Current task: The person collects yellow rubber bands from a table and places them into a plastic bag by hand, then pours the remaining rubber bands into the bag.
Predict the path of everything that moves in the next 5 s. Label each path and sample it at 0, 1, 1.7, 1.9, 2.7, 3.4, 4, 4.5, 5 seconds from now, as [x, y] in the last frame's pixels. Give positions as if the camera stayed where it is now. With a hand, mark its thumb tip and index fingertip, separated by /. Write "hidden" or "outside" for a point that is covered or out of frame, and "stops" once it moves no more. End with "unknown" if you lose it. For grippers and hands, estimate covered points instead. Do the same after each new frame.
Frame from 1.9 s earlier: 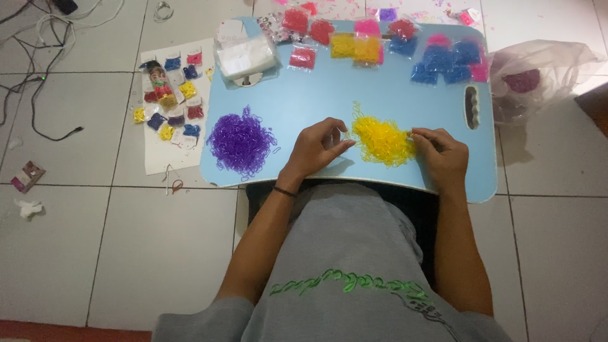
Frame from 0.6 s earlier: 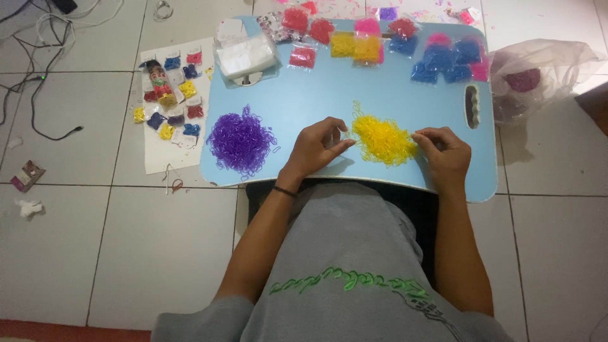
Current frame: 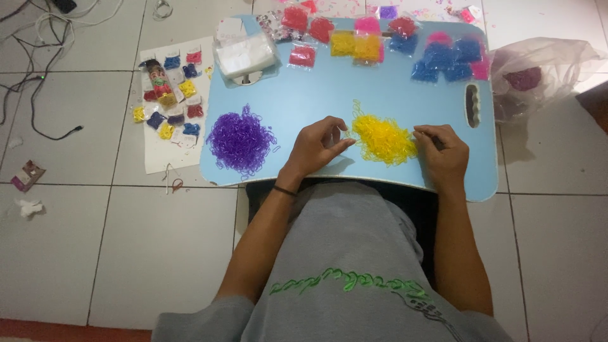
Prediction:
pinch of yellow rubber bands: hidden [411, 135] [410, 124] [385, 121] [337, 137] hidden hidden hidden hidden
right hand: [420, 135]/[418, 130] [418, 133]/[418, 130] [415, 126]/[414, 121] [393, 122]/[389, 119] [342, 135]/[338, 130] [341, 139]/[331, 132] [332, 153]/[324, 147] [393, 136]/[402, 124] [403, 142]/[407, 136]

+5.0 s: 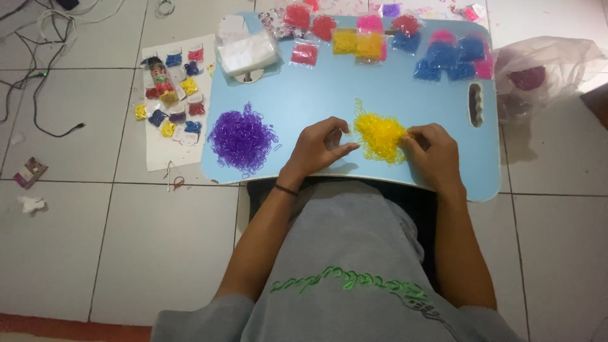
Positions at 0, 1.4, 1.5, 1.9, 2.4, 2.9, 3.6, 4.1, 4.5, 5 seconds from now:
right hand: [405, 141]/[409, 135] [413, 136]/[410, 128] [413, 136]/[410, 127] [411, 135]/[411, 130] [414, 133]/[412, 129] [409, 136]/[412, 133] [415, 133]/[414, 132] [412, 136]/[414, 134] [414, 135]/[413, 132] [402, 131]/[407, 131]

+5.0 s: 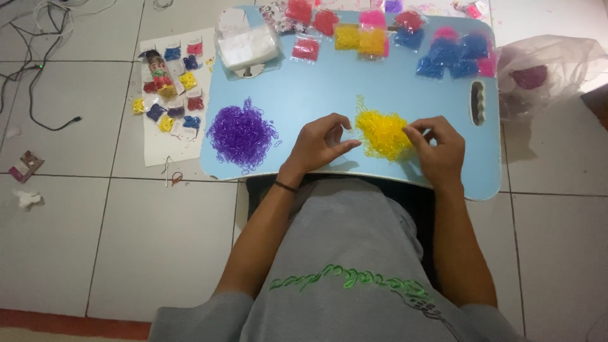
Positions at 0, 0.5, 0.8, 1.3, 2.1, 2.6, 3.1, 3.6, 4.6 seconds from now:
pinch of yellow rubber bands: [403, 129] [345, 134] [339, 134] hidden hidden hidden hidden hidden hidden
right hand: [405, 127]/[410, 127] [345, 136]/[342, 129] [342, 136]/[342, 133] [391, 122]/[393, 113] [412, 129]/[411, 128] [416, 127]/[415, 125] [416, 129]/[417, 122] [425, 129]/[419, 114] [435, 123]/[426, 115]

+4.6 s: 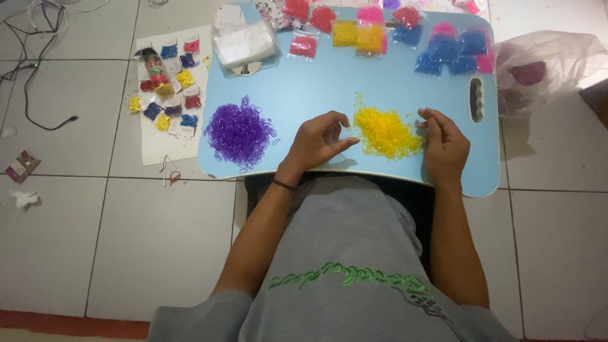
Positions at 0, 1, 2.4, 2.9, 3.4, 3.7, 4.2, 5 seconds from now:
pinch of yellow rubber bands: hidden hidden hidden hidden hidden hidden [418, 119] [361, 122]
right hand: [435, 120]/[427, 113] [426, 120]/[432, 128] [426, 120]/[425, 114] [424, 122]/[426, 116] [427, 121]/[430, 109] [435, 120]/[428, 110] [431, 121]/[427, 113] [369, 122]/[366, 116]

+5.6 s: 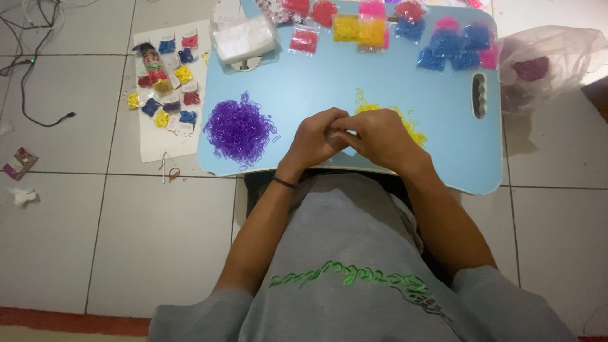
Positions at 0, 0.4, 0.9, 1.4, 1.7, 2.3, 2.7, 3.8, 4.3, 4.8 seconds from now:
right hand: [342, 132]/[333, 124] [344, 134]/[331, 123] [356, 118]/[357, 117] [409, 133]/[421, 118] [407, 136]/[412, 129] [422, 128]/[425, 127] [422, 130]/[422, 124] [426, 127]/[424, 122] [416, 132]/[417, 126] [426, 127]/[425, 125]

